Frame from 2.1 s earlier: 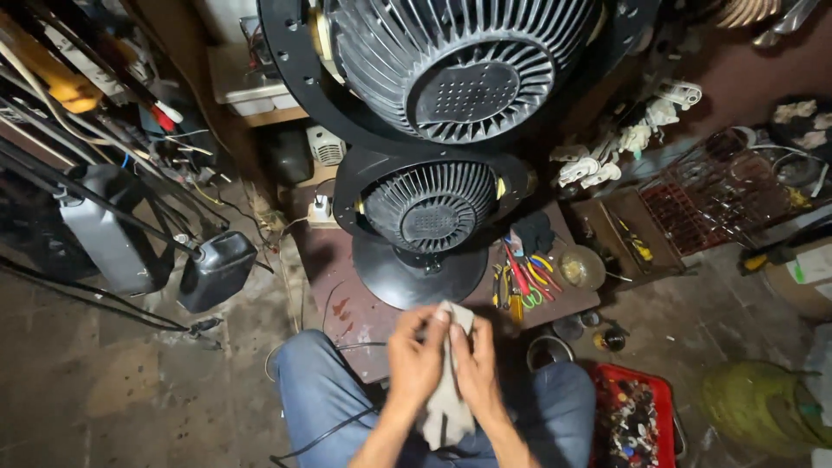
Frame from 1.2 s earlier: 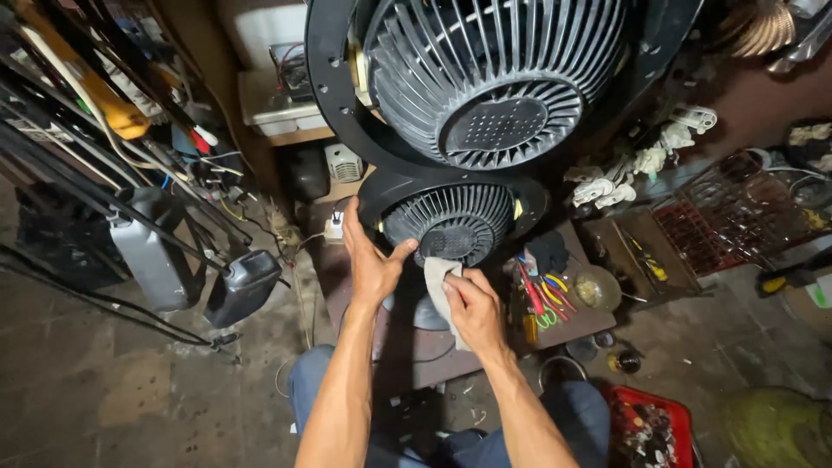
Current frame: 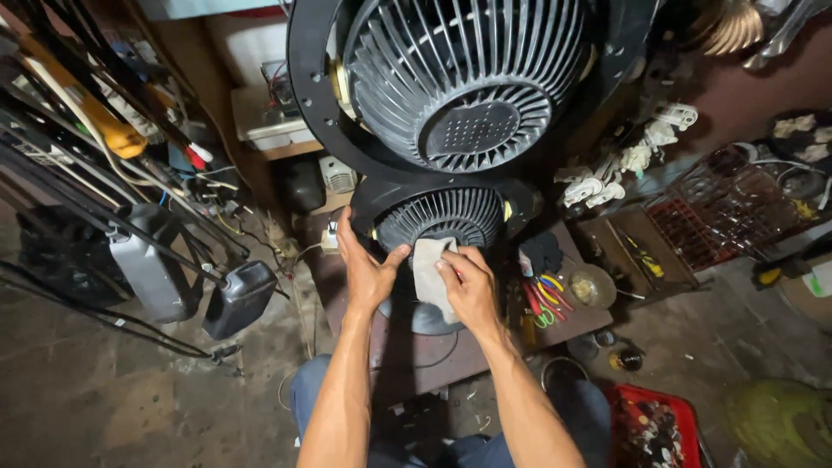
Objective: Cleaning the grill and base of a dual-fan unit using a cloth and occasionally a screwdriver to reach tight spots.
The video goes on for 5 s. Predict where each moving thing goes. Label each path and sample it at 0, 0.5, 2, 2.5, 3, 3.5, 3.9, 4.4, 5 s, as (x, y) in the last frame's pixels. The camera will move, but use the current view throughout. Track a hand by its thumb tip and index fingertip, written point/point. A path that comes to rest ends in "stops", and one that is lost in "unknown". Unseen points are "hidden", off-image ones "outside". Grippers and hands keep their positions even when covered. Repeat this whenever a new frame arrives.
off-white cloth glove rag: (430, 276) (448, 277) (448, 280) (427, 314) (439, 291) (440, 286) (429, 287) (438, 310) (434, 395)
left hand: (412, 248)/(349, 204) (412, 249)/(349, 205) (413, 251)/(350, 207) (412, 250)/(349, 208) (414, 250)/(350, 207) (414, 251)/(350, 208) (413, 251)/(350, 208) (406, 260)/(349, 231) (449, 347)/(460, 340)
right hand: (440, 263)/(439, 256) (470, 269)/(471, 262) (469, 269)/(471, 264) (436, 294)/(440, 287) (453, 291)/(454, 283) (454, 287)/(456, 280) (442, 289)/(441, 284) (447, 307)/(448, 302) (469, 366)/(466, 364)

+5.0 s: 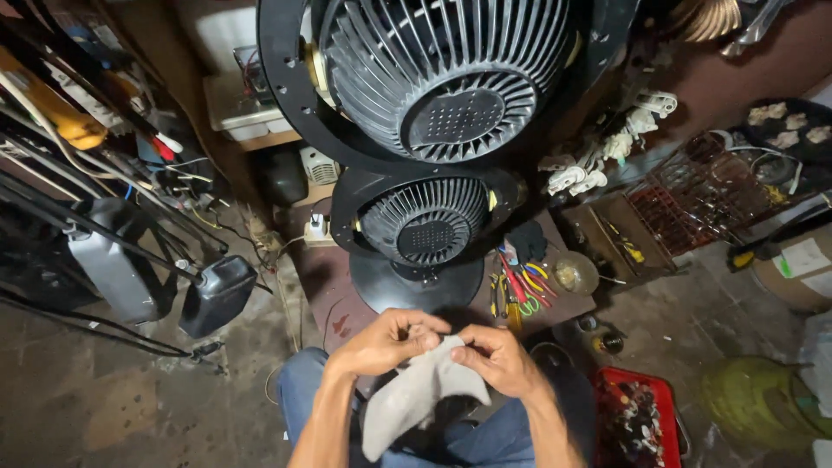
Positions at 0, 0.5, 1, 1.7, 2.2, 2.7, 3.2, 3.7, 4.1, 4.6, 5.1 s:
off-white cloth glove rag: (419, 387) (442, 357) (450, 315) (411, 269) (414, 277) (424, 289) (403, 266) (430, 304) (441, 315) (468, 312) (480, 350)
small red-handled screwdriver: hidden hidden hidden hidden hidden hidden hidden hidden hidden (498, 346) (526, 341)
left hand: (433, 340)/(445, 332) (422, 313)/(418, 307) (425, 299)/(413, 286) (403, 213)/(354, 161) (406, 218)/(354, 163) (405, 217)/(356, 167) (405, 217)/(354, 166) (403, 217)/(352, 164) (401, 215)/(339, 164) (478, 374)/(457, 341) (444, 345)/(446, 350)
right hand: (453, 358)/(451, 356) (475, 358)/(476, 367) (460, 285)/(451, 277) (420, 231)/(423, 230) (421, 236)/(428, 233) (435, 249)/(444, 245) (421, 237)/(426, 234) (440, 272)/(436, 276) (458, 300)/(453, 290) (492, 307)/(484, 306) (492, 343)/(491, 325)

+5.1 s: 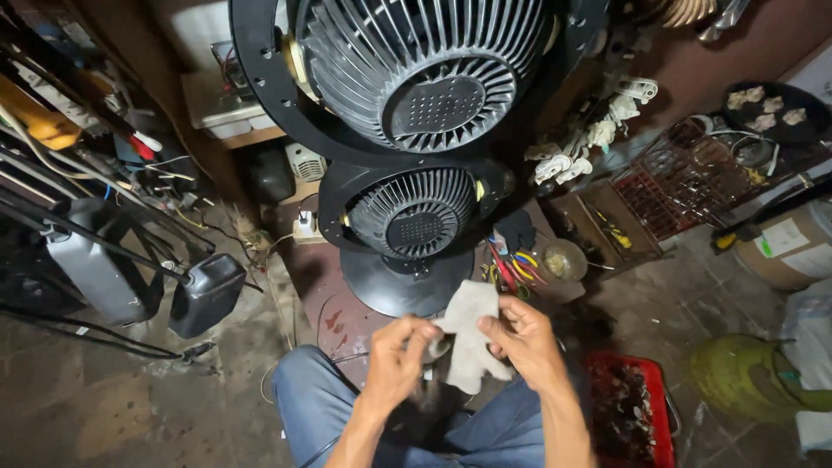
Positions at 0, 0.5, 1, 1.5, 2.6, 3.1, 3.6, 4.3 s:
off-white cloth glove rag: (471, 335) (447, 368) (449, 386) (477, 397) (432, 322) (420, 244) (406, 227) (415, 259)
small red-handled screwdriver: (515, 325) (541, 320) (477, 312) hidden hidden (432, 260) hidden hidden
left hand: (434, 332)/(436, 336) (466, 328)/(435, 348) (454, 350)/(435, 354) (446, 302)/(448, 289) (411, 283)/(414, 273) (353, 188)/(326, 172) (392, 205)/(343, 153) (394, 209)/(344, 155)
right hand: (483, 328)/(482, 311) (513, 348)/(522, 312) (469, 352)/(472, 299) (505, 381)/(484, 368) (438, 321)/(434, 317) (428, 265)/(428, 247) (414, 250)/(414, 227) (420, 259)/(419, 231)

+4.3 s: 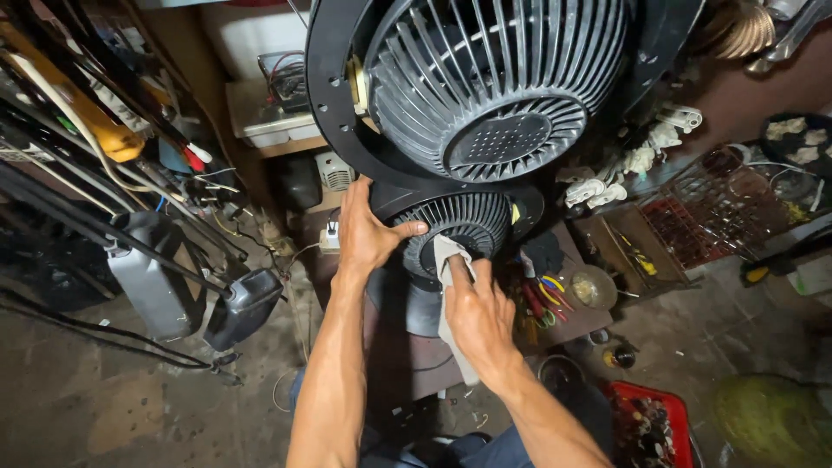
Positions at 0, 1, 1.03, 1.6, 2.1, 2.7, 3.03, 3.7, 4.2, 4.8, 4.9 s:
off-white cloth glove rag: (447, 286) (445, 287) (447, 291) (442, 282) (443, 270) (434, 255) (442, 269) (454, 334) (439, 281) (427, 271) (430, 283)
small red-handled screwdriver: hidden hidden hidden hidden hidden (442, 272) (455, 286) hidden hidden hidden hidden
right hand: (453, 287)/(454, 257) (457, 292)/(453, 260) (460, 297)/(457, 267) (455, 287)/(448, 260) (454, 293)/(445, 271) (439, 280)/(435, 265) (456, 308)/(450, 277) (466, 301)/(463, 274) (452, 276)/(450, 245) (440, 275)/(443, 246) (444, 283)/(445, 252)

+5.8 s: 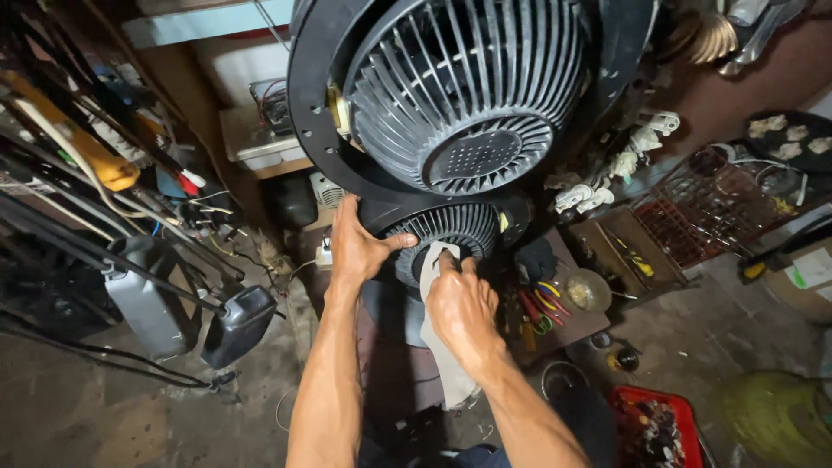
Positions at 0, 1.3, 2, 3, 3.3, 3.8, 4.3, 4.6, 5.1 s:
off-white cloth glove rag: (433, 312) (438, 311) (418, 289) (445, 295) (443, 294) (421, 306) (457, 322) (429, 289) (442, 303)
right hand: (443, 281)/(443, 255) (450, 286)/(454, 265) (434, 279)/(441, 255) (453, 282)/(454, 263) (455, 277)/(453, 257) (441, 269)/(445, 252) (466, 287)/(468, 269) (446, 271)/(448, 253) (456, 270)/(460, 250)

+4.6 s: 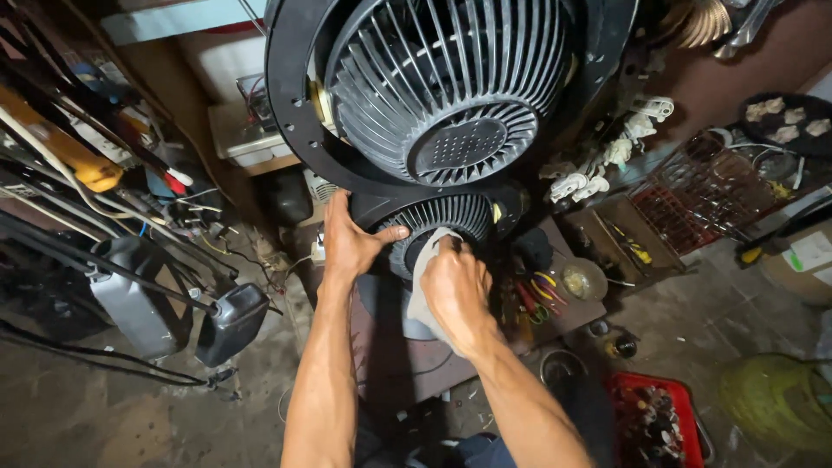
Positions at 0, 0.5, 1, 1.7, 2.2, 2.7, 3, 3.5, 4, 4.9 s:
off-white cloth glove rag: (421, 286) (434, 299) (443, 296) (435, 298) (436, 294) (470, 329) (454, 302) (445, 299) (451, 294) (444, 296)
small red-handled screwdriver: hidden hidden hidden hidden hidden (495, 292) (483, 270) hidden hidden hidden
right hand: (438, 267)/(440, 249) (447, 266)/(451, 246) (456, 291)/(457, 267) (450, 252)/(453, 240) (451, 250)/(454, 242) (479, 289)/(482, 276) (466, 266)/(472, 257) (463, 266)/(467, 258) (461, 252)/(465, 245) (470, 259)/(473, 255)

